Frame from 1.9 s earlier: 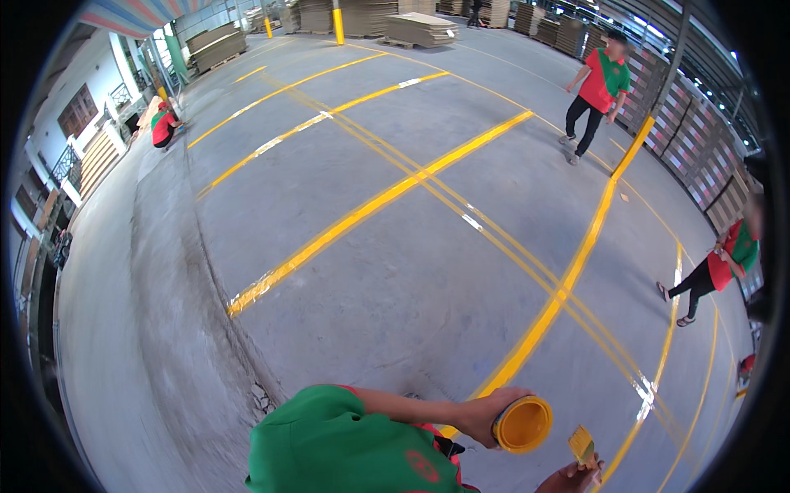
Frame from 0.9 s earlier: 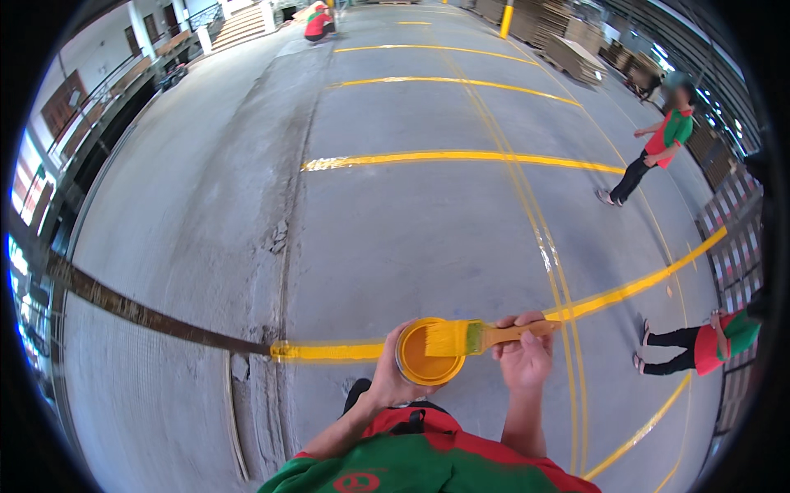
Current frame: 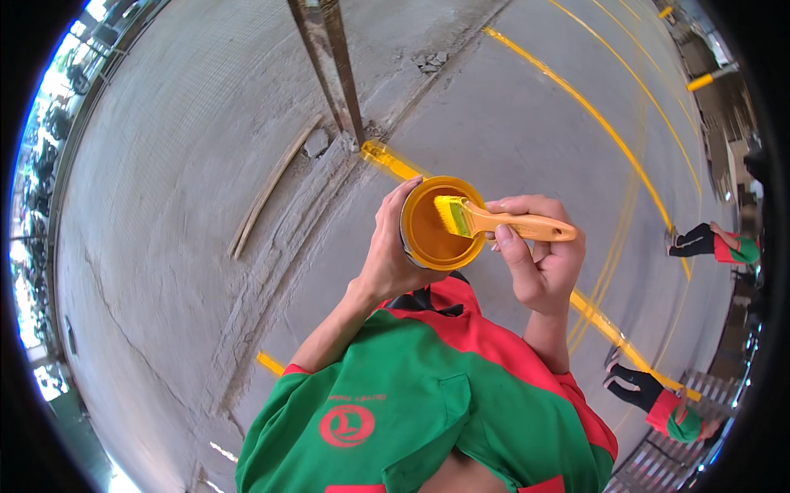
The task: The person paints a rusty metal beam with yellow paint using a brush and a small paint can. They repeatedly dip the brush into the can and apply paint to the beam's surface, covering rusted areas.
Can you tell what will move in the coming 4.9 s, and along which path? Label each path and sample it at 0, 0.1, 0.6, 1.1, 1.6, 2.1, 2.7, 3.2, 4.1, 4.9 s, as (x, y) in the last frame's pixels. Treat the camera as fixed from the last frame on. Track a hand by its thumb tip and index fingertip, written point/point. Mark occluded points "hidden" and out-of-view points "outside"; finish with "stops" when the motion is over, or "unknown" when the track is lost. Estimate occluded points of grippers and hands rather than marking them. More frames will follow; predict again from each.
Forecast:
small can of yellow paint: (442, 224) (434, 226) (404, 235) (402, 238) (380, 230) (380, 178) (408, 81) (406, 145) (356, 114) (310, 118)
wooden-handled paintbrush: (500, 224) (484, 224) (471, 240) (489, 234) (449, 246) (449, 153) (447, 69) (460, 62) (399, 104) (336, 100)
left hand: (448, 261)/(417, 179) (442, 266)/(407, 183) (422, 272)/(372, 198) (419, 275)/(370, 201) (402, 266)/(346, 197) (407, 214)/(351, 147) (423, 104)/(383, 67) (402, 145)/(401, 149) (354, 149)/(354, 83) (312, 152)/(310, 91)
right hand: (507, 224)/(506, 207) (489, 227)/(488, 211) (495, 239)/(498, 215) (503, 237)/(507, 220) (462, 266)/(471, 259) (470, 166)/(484, 153) (468, 63)/(476, 66) (473, 64)/(474, 59) (399, 111)/(407, 98) (338, 110)/(348, 94)

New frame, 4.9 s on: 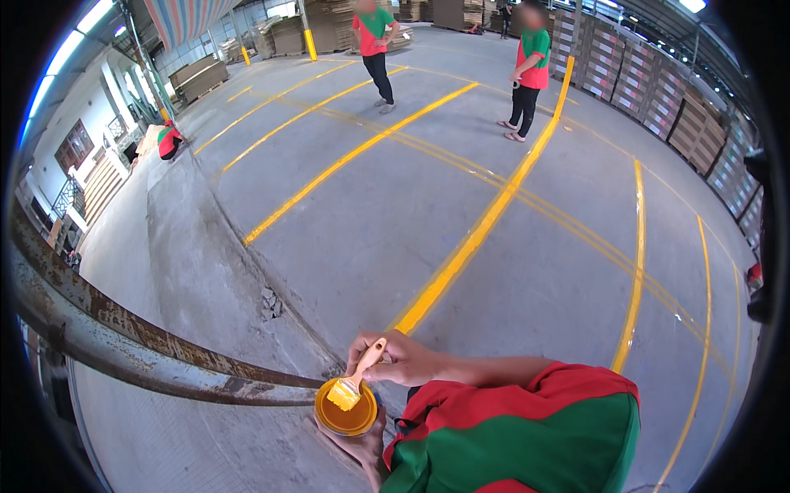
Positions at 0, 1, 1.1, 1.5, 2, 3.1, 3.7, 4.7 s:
small can of yellow paint: (347, 408) (361, 405) (362, 404) (364, 406) (361, 402) (354, 406) (350, 399) (275, 301)
wooden-handled paintbrush: (357, 375) (377, 372) (378, 373) (374, 376) (375, 374) (371, 373) (359, 357) (252, 253)
left hand: (382, 410)/(318, 404) (397, 408)/(334, 398) (398, 408)/(334, 398) (401, 409)/(334, 400) (397, 409)/(330, 398) (382, 411)/(329, 399) (380, 401)/(315, 402) (295, 285)/(257, 316)
right hand: (368, 374)/(353, 364) (385, 367)/(372, 357) (384, 368)/(372, 357) (380, 371)/(370, 361) (379, 371)/(370, 360) (374, 376)/(365, 370) (370, 345)/(357, 329) (257, 249)/(247, 247)

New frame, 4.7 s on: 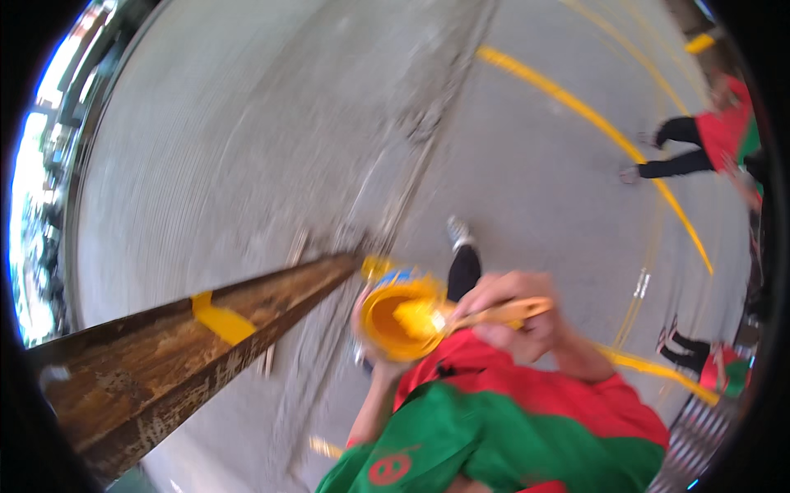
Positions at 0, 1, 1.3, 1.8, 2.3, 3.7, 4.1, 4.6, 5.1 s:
small can of yellow paint: (402, 317) (349, 216) (351, 244) (347, 301) (353, 337) (317, 386) (300, 406) (282, 406) (284, 405)
wooden-handled paintbrush: (469, 318) (420, 177) (415, 204) (399, 269) (388, 301) (346, 364) (300, 362) (286, 364) (280, 362)
left hand: (443, 340)/(362, 296) (392, 226)/(311, 215) (395, 257)/(307, 240) (396, 313)/(299, 302) (402, 347)/(303, 345) (348, 409)/(279, 364) (330, 425)/(268, 393) (308, 426)/(253, 392) (309, 429)/(257, 390)
right hand: (485, 316)/(482, 299) (451, 152)/(431, 129) (453, 185)/(434, 154) (437, 250)/(427, 223) (423, 285)/(417, 263) (380, 395)/(395, 373) (314, 391)/(334, 387) (295, 386)/(315, 390) (288, 384)/(308, 387)

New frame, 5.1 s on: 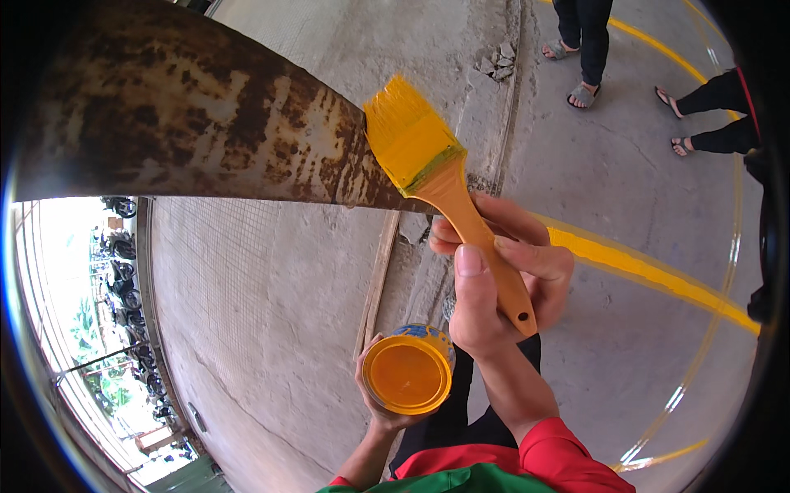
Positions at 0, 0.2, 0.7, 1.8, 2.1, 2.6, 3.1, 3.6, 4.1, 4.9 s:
small can of yellow paint: (409, 371) (406, 370) (403, 371) (400, 372) stops
wooden-handled paintbrush: (447, 196) (440, 207) (426, 244) (434, 213) (453, 256) (440, 262) (434, 271) (419, 286) (408, 300) (450, 246)
right hand: (461, 255)/(512, 242) (450, 264)/(502, 250) (440, 309)/(486, 290) (454, 281)/(500, 263) (467, 319)/(519, 303) (462, 326)/(506, 306) (454, 330)/(501, 314) (444, 344)/(485, 327) (431, 351)/(471, 342) (458, 318)/(505, 306)

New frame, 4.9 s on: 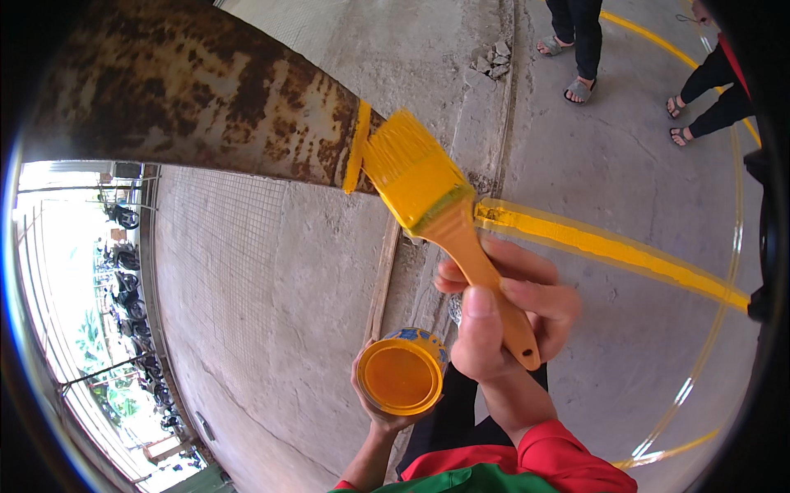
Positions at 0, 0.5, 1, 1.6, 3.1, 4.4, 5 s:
wooden-handled paintbrush: (451, 232) (453, 241) (449, 251) (462, 196) (453, 227) (422, 251) (428, 268)
right hand: (462, 304)/(509, 290) (462, 313)/(509, 299) (463, 323)/(509, 310) (477, 255)/(525, 246) (473, 285)/(516, 274) (442, 309)/(482, 293) (451, 325)/(492, 310)

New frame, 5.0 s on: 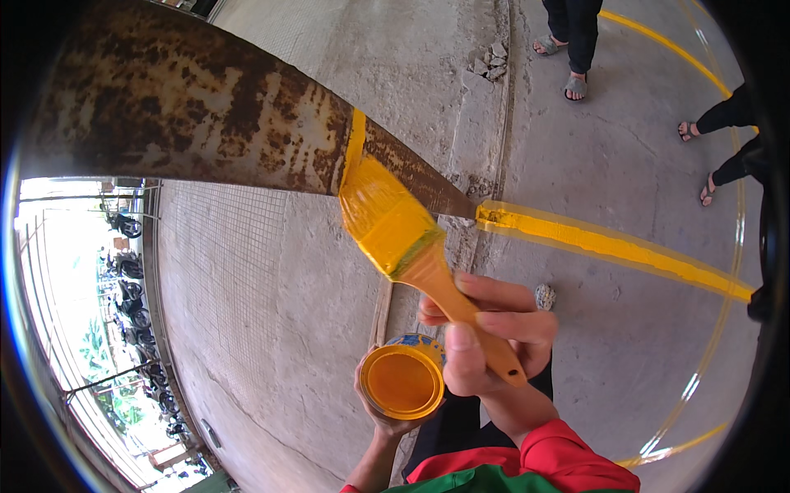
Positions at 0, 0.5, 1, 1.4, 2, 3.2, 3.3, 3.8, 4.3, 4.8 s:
small can of yellow paint: (402, 380) (401, 379) (404, 379) (403, 373) (403, 363) (329, 448) (305, 430) (252, 342) (257, 351) (268, 376)
wooden-handled paintbrush: (426, 269) (414, 270) (437, 196) (436, 194) (588, 358) outside outside (407, 472) (429, 489) (425, 476)
right hand: (450, 325)/(491, 310) (432, 326)/(472, 311) (455, 258)/(499, 246) (454, 253)/(498, 240) (589, 395)/(603, 391) outside outside outside outside outside

